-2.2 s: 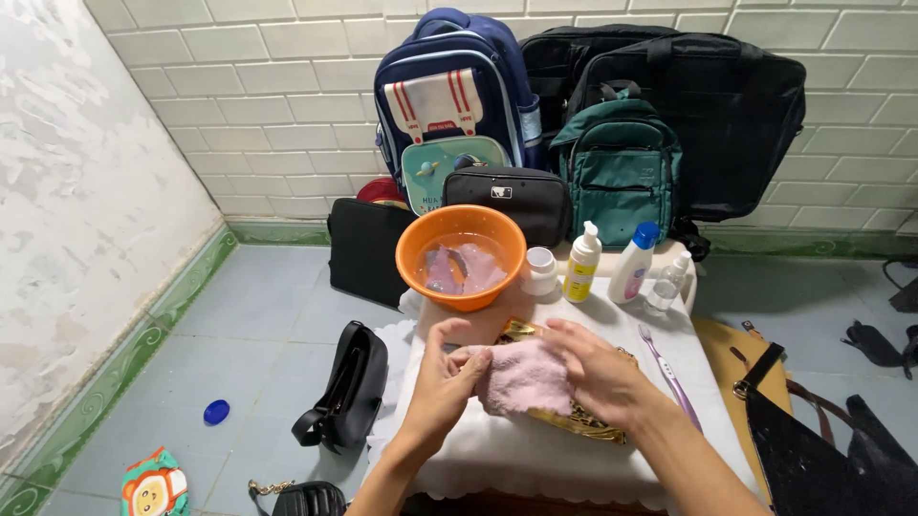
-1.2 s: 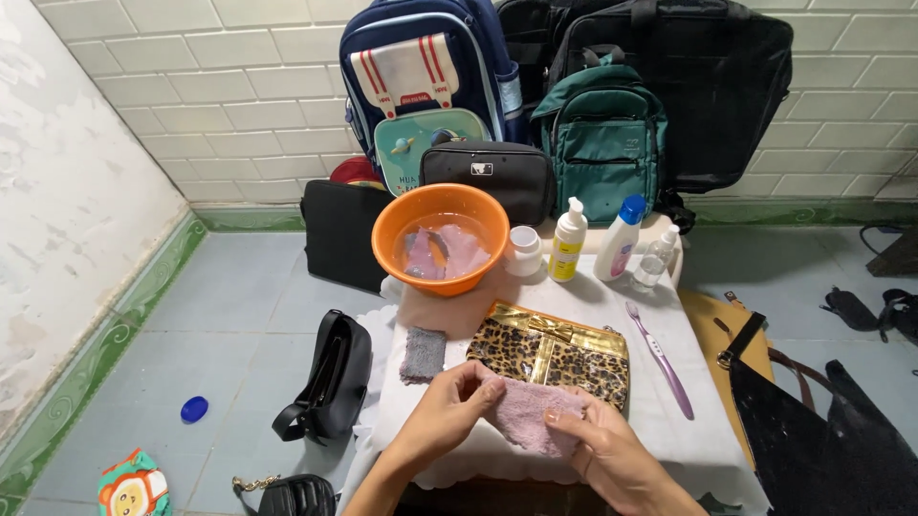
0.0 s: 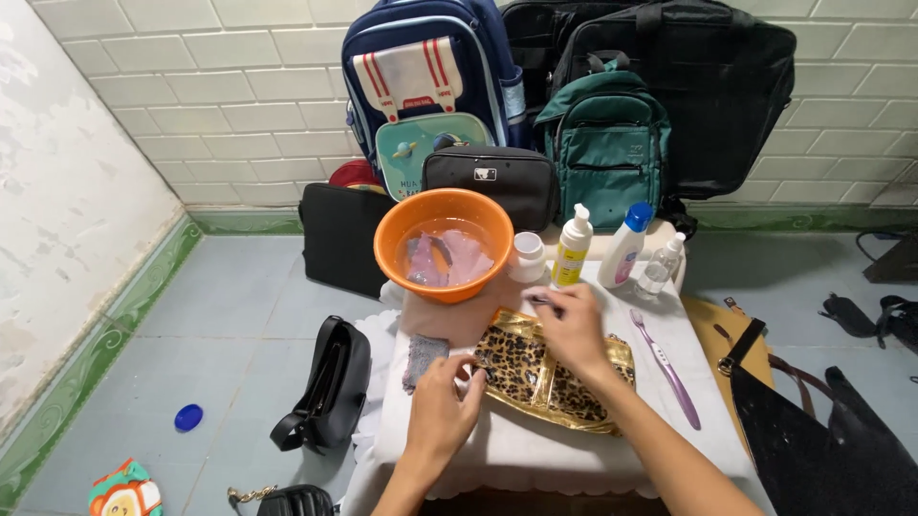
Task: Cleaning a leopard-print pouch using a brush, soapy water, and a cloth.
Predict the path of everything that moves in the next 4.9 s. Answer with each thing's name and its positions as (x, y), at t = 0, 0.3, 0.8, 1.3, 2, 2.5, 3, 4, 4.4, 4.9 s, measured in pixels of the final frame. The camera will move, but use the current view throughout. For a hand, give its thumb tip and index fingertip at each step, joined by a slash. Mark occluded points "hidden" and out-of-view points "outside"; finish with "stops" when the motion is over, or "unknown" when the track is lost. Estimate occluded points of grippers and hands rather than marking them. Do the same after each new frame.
pink and grey cleaning cloth: (542, 301) (494, 328) (505, 331) (551, 400) (524, 400) (501, 413) (508, 414) (567, 442) (500, 414) (509, 353)
left hand: (481, 379)/(476, 363) (481, 391)/(474, 373) (502, 414)/(493, 336) (507, 419)/(493, 336) (479, 390)/(486, 340) (488, 372)/(489, 334) (488, 358)/(471, 358) (481, 355)/(463, 343) (489, 413)/(483, 374) (496, 419)/(469, 362)
right hand: (538, 305)/(527, 295) (501, 337)/(486, 328) (526, 330)/(502, 322) (564, 385)/(550, 395) (537, 397)/(530, 410) (526, 433)/(498, 412) (490, 422)/(502, 409) (548, 422)/(549, 415) (520, 434)/(496, 405) (511, 357)/(503, 365)

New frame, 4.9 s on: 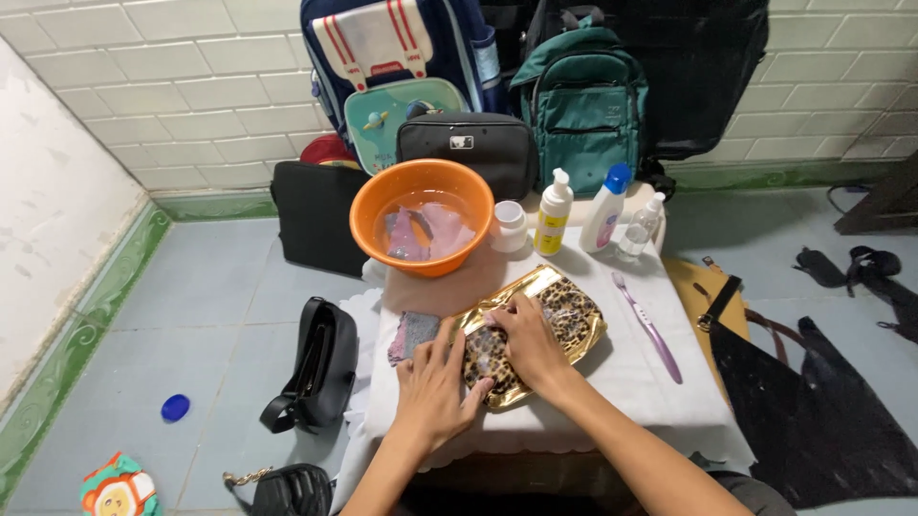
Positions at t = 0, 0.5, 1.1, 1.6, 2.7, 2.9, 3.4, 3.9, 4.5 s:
pink and grey cleaning cloth: (498, 315) (479, 307) (472, 340) (491, 301) (547, 363) (559, 326) (574, 320) (550, 374) (561, 328)
left hand: (488, 380)/(459, 328) (491, 381)/(457, 323) (492, 385)/(448, 319) (493, 383)/(446, 320) (501, 390)/(466, 326) (504, 388)/(481, 323) (537, 379)/(506, 325) (535, 387)/(504, 327) (549, 398)/(505, 326)
right hand: (500, 319)/(492, 328) (490, 320)/(468, 313) (487, 352)/(465, 349) (513, 316)/(486, 309) (567, 358)/(538, 361) (570, 348)/(543, 328) (587, 346)/(565, 326) (555, 395)/(536, 374) (561, 349)/(547, 324)

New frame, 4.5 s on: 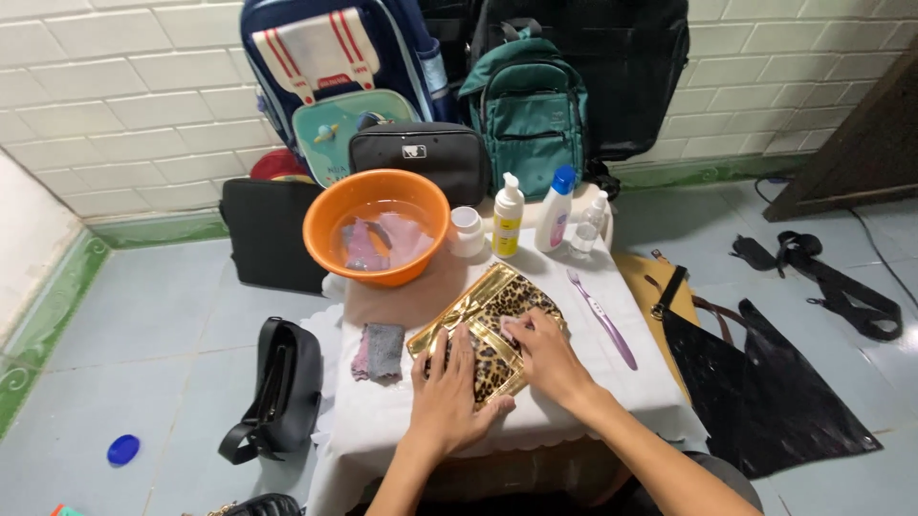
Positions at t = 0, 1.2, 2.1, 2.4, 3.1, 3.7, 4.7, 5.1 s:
pink and grey cleaning cloth: (512, 328) (540, 360) (512, 315) (487, 282) (476, 293) (502, 294) (525, 351) (522, 367)
left hand: (506, 397)/(459, 333) (506, 398)/(461, 328) (484, 341)/(487, 331) (499, 349)/(453, 303) (509, 364)/(448, 305) (512, 367)/(456, 299) (519, 369)/(453, 301) (517, 382)/(454, 302)
right hand: (513, 349)/(498, 326) (550, 349)/(526, 338) (533, 332)/(506, 311) (499, 297)/(485, 287) (498, 296)/(475, 291) (517, 306)/(508, 305) (547, 354)/(534, 359) (550, 371)/(536, 382)

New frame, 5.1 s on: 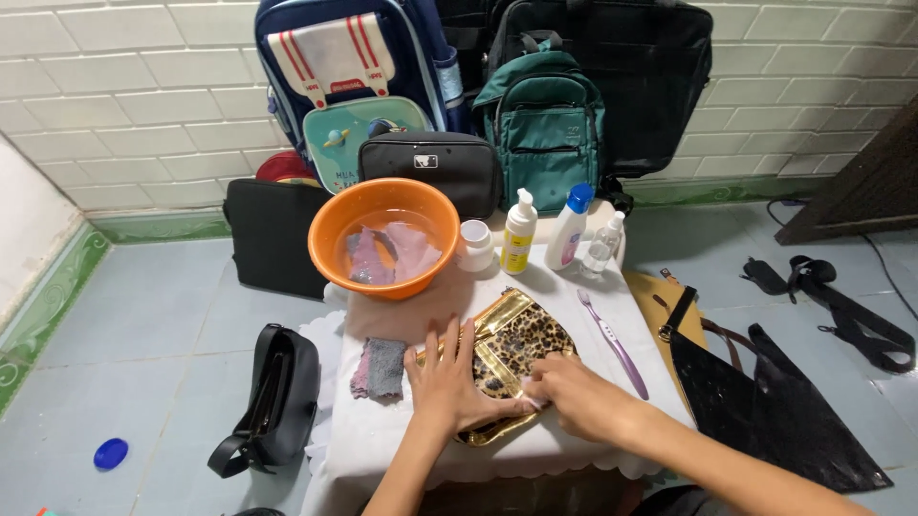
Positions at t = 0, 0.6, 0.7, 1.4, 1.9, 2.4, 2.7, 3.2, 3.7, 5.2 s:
pink and grey cleaning cloth: (534, 394) (536, 331) (520, 308) (536, 343) (554, 341) (547, 390) (501, 353) (553, 400) (517, 403) (548, 340)
left hand: (528, 409)/(465, 320) (530, 417)/(468, 321) (529, 417)/(467, 322) (527, 415)/(466, 323) (529, 418)/(467, 322) (526, 422)/(470, 323) (515, 407)/(477, 326) (492, 411)/(478, 325) (489, 394)/(478, 325) (455, 356)/(439, 352)
right hand: (563, 400)/(548, 411) (545, 354)/(535, 335) (526, 341)/(517, 304) (546, 375)/(525, 365) (575, 357)/(565, 353) (588, 401)/(540, 406) (525, 352)/(486, 351) (588, 394)/(547, 403) (539, 436)/(500, 410) (562, 342)/(542, 328)

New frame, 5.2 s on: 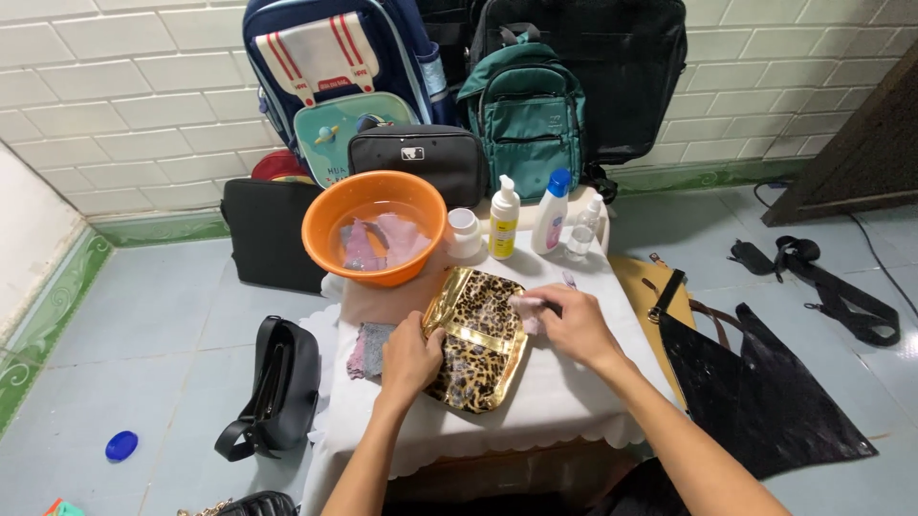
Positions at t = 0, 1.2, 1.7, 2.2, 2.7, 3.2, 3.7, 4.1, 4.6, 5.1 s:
pink and grey cleaning cloth: (528, 311) (384, 226) (368, 218) (372, 216) (365, 201) (366, 212) (369, 212) (363, 200) (376, 227) (374, 221)
left hand: (441, 332)/(427, 330) (380, 227)/(376, 214) (365, 217)/(365, 222) (362, 207)/(365, 214) (350, 193)/(359, 207) (367, 188)/(367, 207) (365, 200)/(371, 213) (351, 179)/(362, 186) (361, 236)/(358, 232) (363, 224)/(366, 213)
right hand: (542, 312)/(522, 300) (380, 208)/(378, 200) (375, 221)/(370, 209) (379, 217)/(379, 222) (378, 190)/(375, 192) (368, 194)/(375, 212) (367, 220)/(357, 188) (369, 183)/(375, 197) (391, 227)/(391, 219) (393, 220)/(386, 214)

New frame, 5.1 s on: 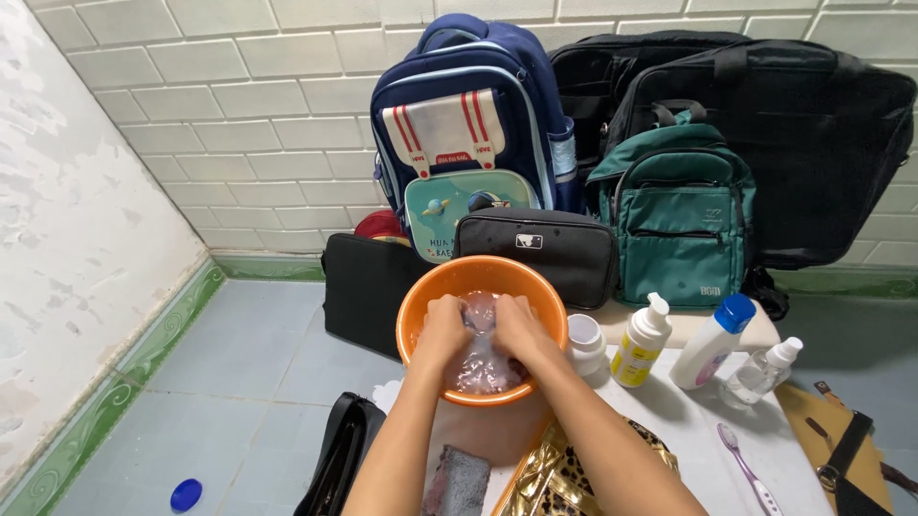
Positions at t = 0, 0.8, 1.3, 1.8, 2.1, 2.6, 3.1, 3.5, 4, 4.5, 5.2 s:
pink and grey cleaning cloth: (479, 327) (480, 336) (484, 307) (482, 329) (485, 356) (481, 322) (470, 319) (467, 311) (481, 315) (475, 326) (475, 333)
left hand: (467, 329)/(472, 314) (467, 310)/(469, 313) (466, 278)/(468, 275) (464, 300)/(465, 297) (458, 332)/(462, 330) (458, 290)/(458, 295) (479, 283)/(470, 284) (487, 278)/(466, 289) (472, 288)/(478, 288) (464, 331)/(460, 291) (481, 324)/(485, 333)
right hand: (502, 330)/(495, 320) (491, 324)/(489, 322) (504, 276)/(495, 271) (502, 301)/(494, 305) (502, 341)/(499, 335) (495, 289)/(489, 292) (488, 283)/(487, 231) (476, 353)/(493, 263) (472, 343)/(476, 310) (471, 316)/(461, 305) (473, 301)/(461, 287)

